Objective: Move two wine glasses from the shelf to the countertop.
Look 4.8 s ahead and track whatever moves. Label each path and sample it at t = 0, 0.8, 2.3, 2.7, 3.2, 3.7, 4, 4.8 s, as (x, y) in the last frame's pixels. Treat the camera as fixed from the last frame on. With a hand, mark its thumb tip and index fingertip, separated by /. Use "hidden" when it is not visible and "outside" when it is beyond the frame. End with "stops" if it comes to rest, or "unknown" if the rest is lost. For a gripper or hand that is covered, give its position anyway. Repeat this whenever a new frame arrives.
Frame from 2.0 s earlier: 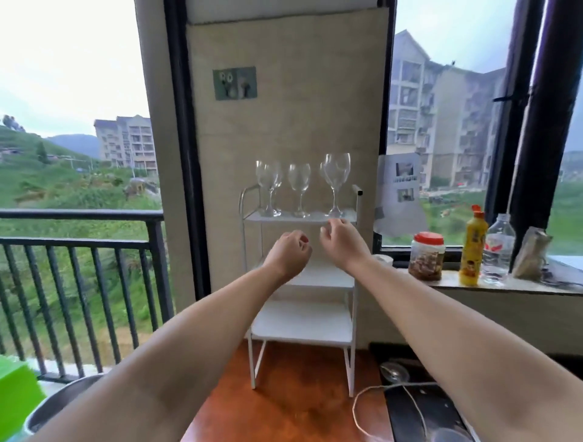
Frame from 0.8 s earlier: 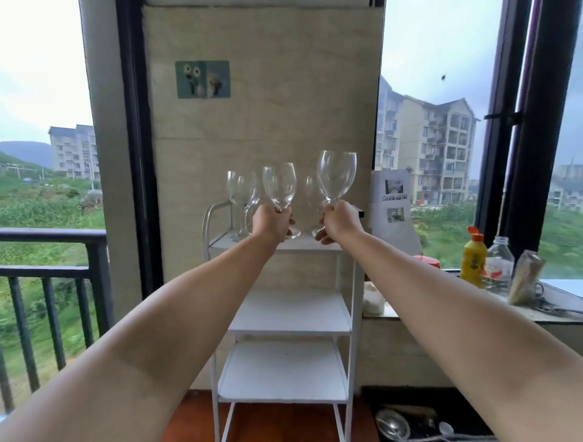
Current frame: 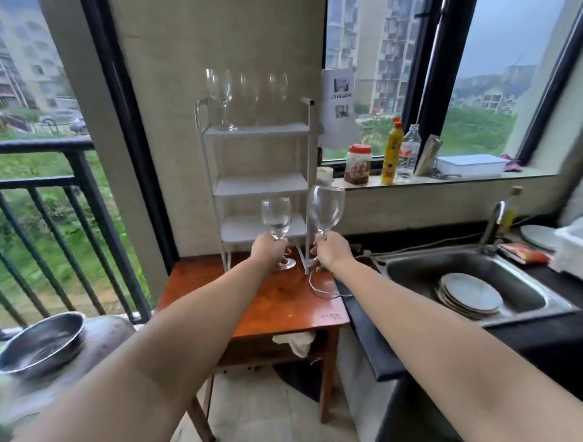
small wine glass: (278, 229) (574, 441) hidden hidden hidden hidden hidden hidden
large wine glass: (325, 221) outside hidden hidden hidden hidden hidden hidden
left hand: (283, 244)/(288, 253) outside unknown
right hand: (321, 236)/(314, 249) outside unknown

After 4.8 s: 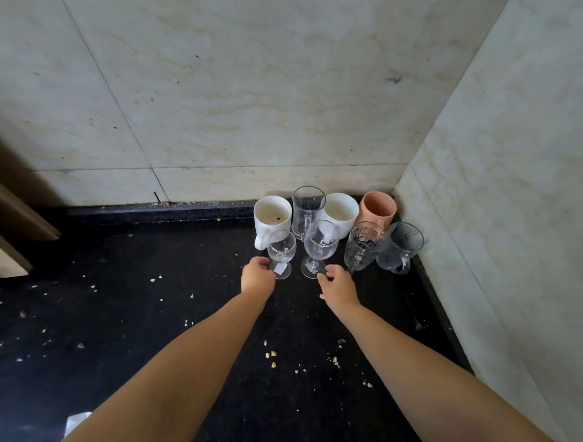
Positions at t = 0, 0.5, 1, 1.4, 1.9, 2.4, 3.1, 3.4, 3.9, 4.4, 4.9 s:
left hand: (268, 273)/(269, 262) (255, 292)/(253, 272) outside unknown
right hand: (318, 274)/(325, 266) (304, 296)/(304, 276) (181, 433)/(172, 399) outside unknown

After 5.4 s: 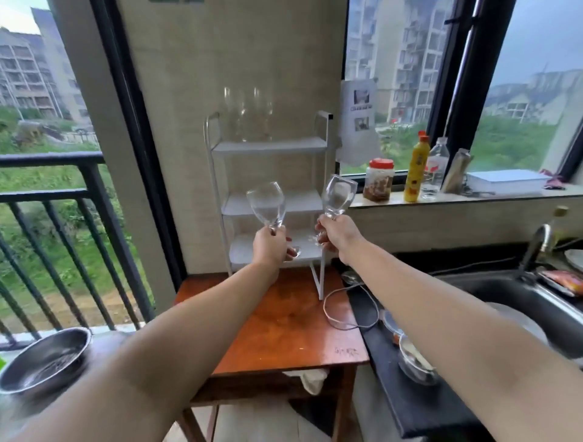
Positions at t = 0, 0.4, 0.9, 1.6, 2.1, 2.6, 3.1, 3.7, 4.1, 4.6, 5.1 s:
medium wine glass: (271, 216) (379, 331) outside hidden hidden hidden hidden hidden hidden hidden hidden
small wine glass: (336, 207) (446, 341) outside hidden hidden hidden hidden hidden hidden hidden hidden
left hand: (279, 227)/(285, 235) (379, 345)/(385, 357) outside unknown
right hand: (322, 220)/(318, 227) (420, 345)/(420, 356) outside unknown

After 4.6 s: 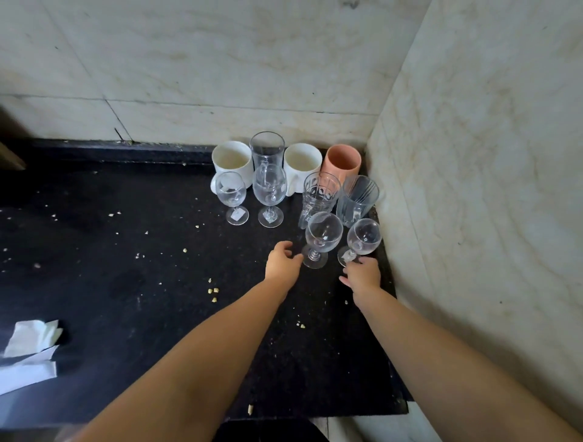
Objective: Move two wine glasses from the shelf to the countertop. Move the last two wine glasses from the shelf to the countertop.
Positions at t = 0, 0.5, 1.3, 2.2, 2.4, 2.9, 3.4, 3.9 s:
left hand: (300, 253)/(290, 242) (147, 330)/(145, 316) unknown
right hand: (346, 264)/(351, 259) (220, 312)/(215, 292) outside unknown

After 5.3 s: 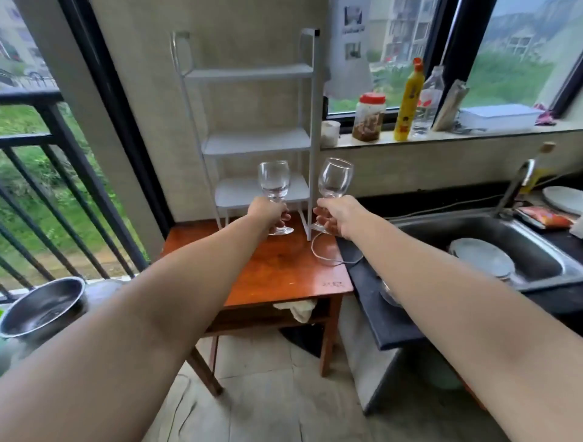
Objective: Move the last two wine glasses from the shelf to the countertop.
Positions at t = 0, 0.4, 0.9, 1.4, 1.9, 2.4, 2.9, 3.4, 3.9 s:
small wine glass: (275, 192) (441, 289) outside outside outside hidden hidden hidden hidden
small wine glass: (332, 190) (521, 323) outside outside hidden hidden hidden hidden hidden
left hand: (282, 210)/(286, 215) (438, 307)/(444, 315) outside outside outside unknown
right hand: (318, 205)/(318, 207) (488, 331)/(494, 334) outside outside unknown

